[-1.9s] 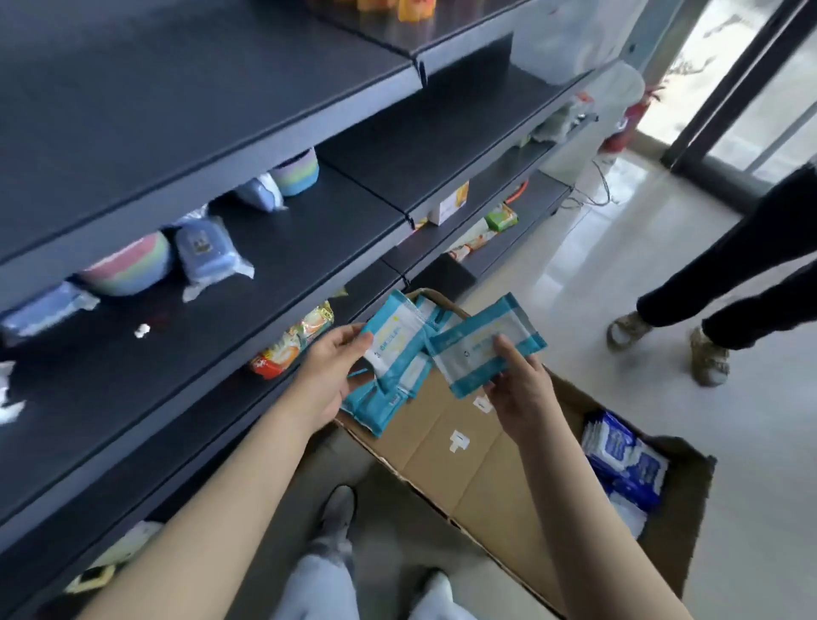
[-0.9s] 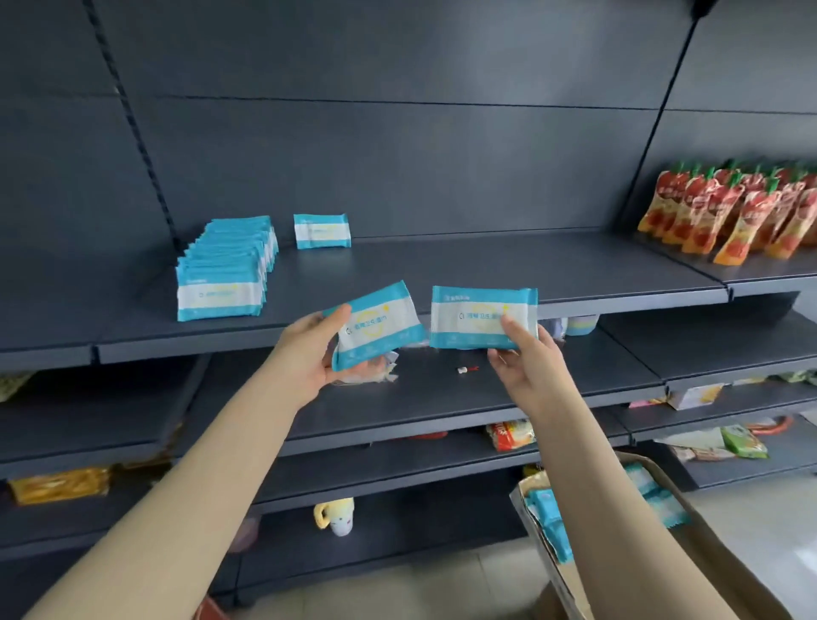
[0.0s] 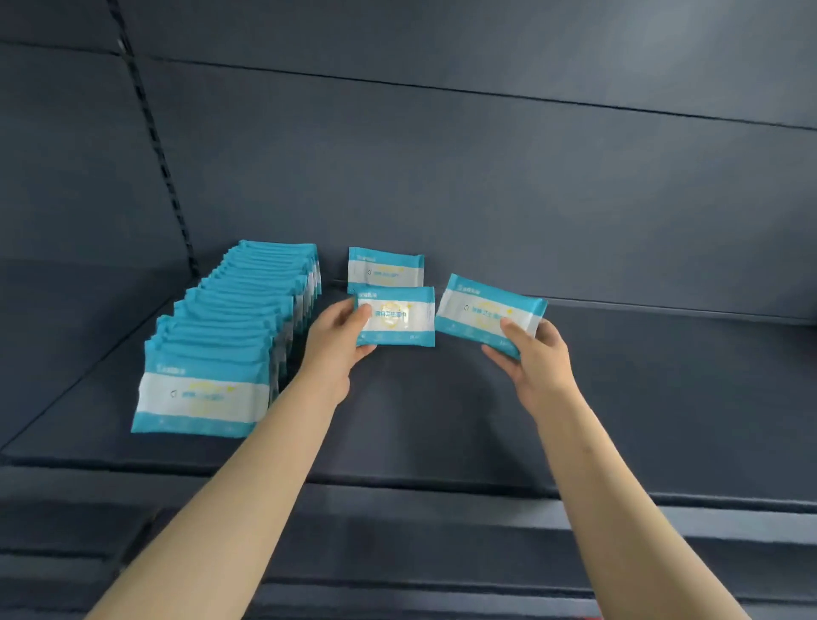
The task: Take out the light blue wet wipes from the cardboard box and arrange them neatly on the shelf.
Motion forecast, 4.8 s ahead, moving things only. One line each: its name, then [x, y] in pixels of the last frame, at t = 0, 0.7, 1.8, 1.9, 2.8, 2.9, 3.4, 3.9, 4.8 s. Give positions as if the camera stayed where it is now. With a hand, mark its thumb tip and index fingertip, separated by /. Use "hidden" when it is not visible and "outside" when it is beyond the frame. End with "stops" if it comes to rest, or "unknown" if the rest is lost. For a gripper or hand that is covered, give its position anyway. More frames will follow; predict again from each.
light blue wet wipes pack: [396, 316] [384, 278] hidden hidden hidden hidden hidden hidden hidden
light blue wet wipes pack: [489, 314] [438, 298] [394, 281] stops
left hand: [367, 306]/[367, 299] [361, 270]/[358, 261] [357, 265]/[347, 256] [366, 267]/[358, 256] [759, 596]/[743, 558] outside outside outside outside
right hand: [505, 321]/[510, 319] [447, 298]/[456, 289] [438, 271]/[444, 273] [456, 266]/[459, 267] outside outside outside outside outside

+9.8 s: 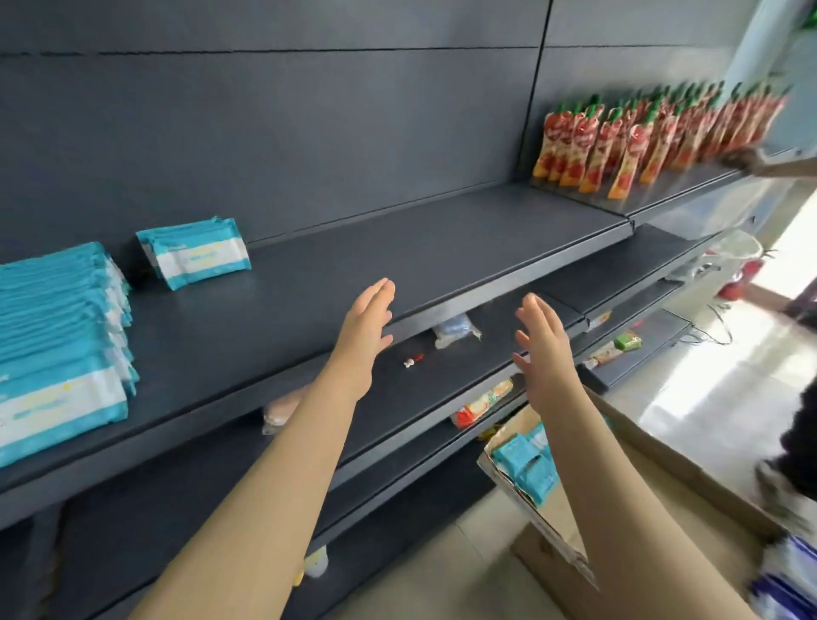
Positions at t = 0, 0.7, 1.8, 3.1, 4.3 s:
light blue wet wipes pack: hidden [641, 379] [577, 405] [667, 350] [252, 318]
light blue wet wipes pack: hidden [659, 392] [594, 425] [727, 367] [378, 279]
left hand: [390, 283]/[389, 279] [616, 370]/[610, 376] [567, 407]/[553, 404] [643, 357]/[642, 354] [241, 325]/[225, 313]
right hand: [528, 296]/[526, 295] [720, 402]/[708, 409] [604, 423]/[605, 432] [742, 357]/[727, 362] [399, 277]/[404, 269]

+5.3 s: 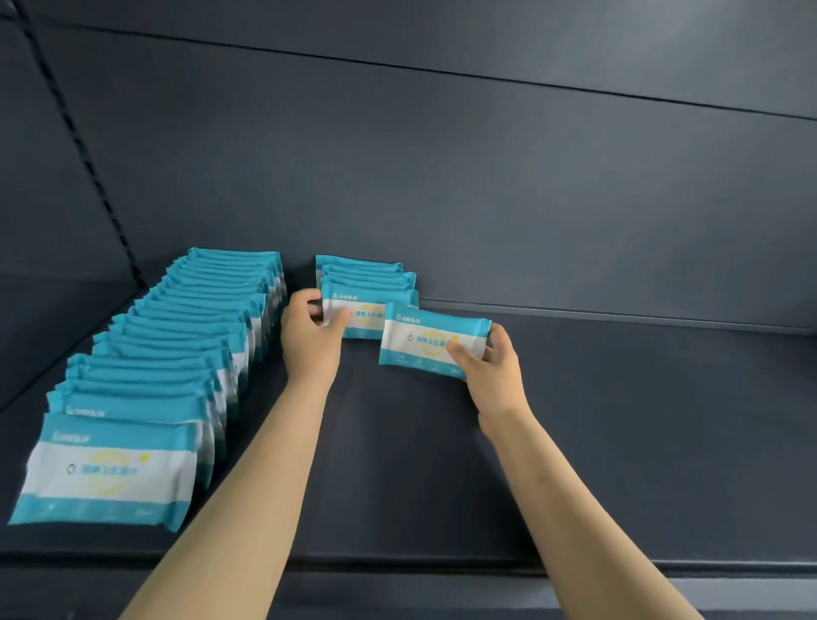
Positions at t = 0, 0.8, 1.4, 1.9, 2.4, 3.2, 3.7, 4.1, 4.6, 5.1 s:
light blue wet wipes pack: [433, 341] [369, 320] [369, 305] stops
left hand: [344, 307]/[328, 294] [310, 304]/[316, 291] [329, 300]/[316, 269] outside/[467, 562] outside outside outside outside outside outside
right hand: [450, 338]/[465, 334] [388, 318]/[410, 309] [498, 297]/[499, 285] outside outside outside outside outside outside outside

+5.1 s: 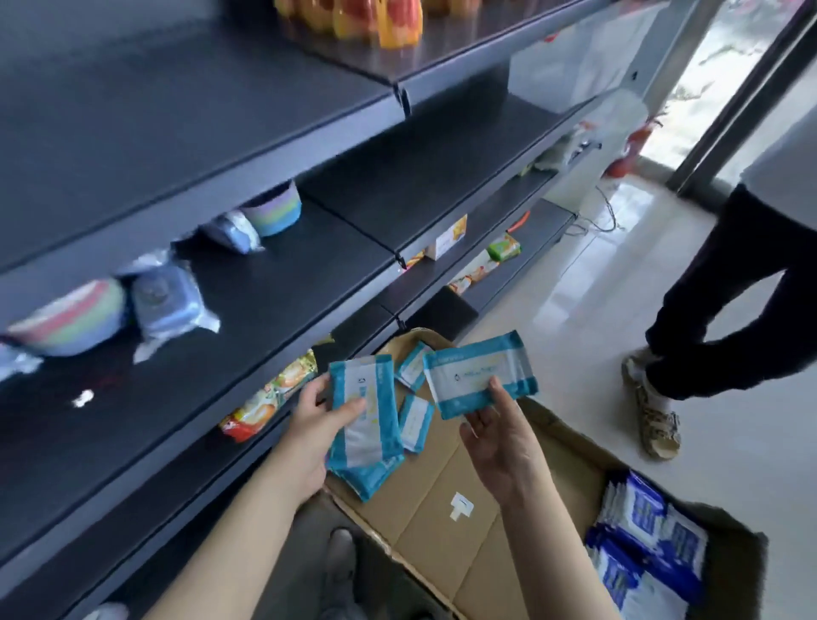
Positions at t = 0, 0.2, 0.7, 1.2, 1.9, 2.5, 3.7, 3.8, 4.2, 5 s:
light blue wet wipes pack: [364, 410] [259, 424] outside hidden outside outside hidden hidden hidden hidden
light blue wet wipes pack: [480, 373] [421, 353] outside hidden outside outside outside stops
left hand: [365, 403]/[351, 378] [253, 397]/[226, 372] unknown
right hand: [484, 380]/[476, 376] [419, 380]/[418, 359] outside unknown

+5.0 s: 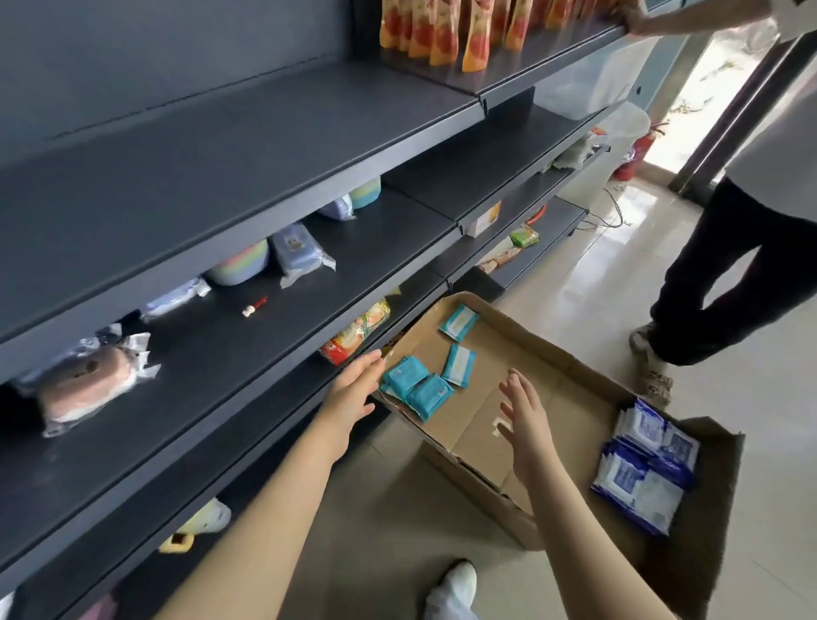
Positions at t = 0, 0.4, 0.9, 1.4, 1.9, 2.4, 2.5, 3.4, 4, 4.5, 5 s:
light blue wet wipes pack: [405, 376] [405, 376] [405, 376] [408, 379] [414, 374] [458, 331] [463, 317] [179, 312] outside outside outside
light blue wet wipes pack: [458, 366] [458, 366] [458, 366] [460, 364] [475, 363] [530, 309] [536, 299] [315, 235] outside outside outside
left hand: [381, 359]/[384, 350] [426, 350]/[419, 347] [424, 362]/[412, 356] [414, 374]/[400, 365] [421, 367]/[410, 367] [471, 309]/[453, 315] [485, 292]/[455, 297] [148, 274]/[177, 279] outside outside outside
right hand: [511, 373]/[510, 369] [512, 359]/[512, 364] [477, 362]/[478, 367] [461, 370]/[471, 370] [476, 368]/[477, 371] [534, 318]/[529, 312] [541, 300]/[534, 297] [311, 214]/[319, 208] outside outside outside

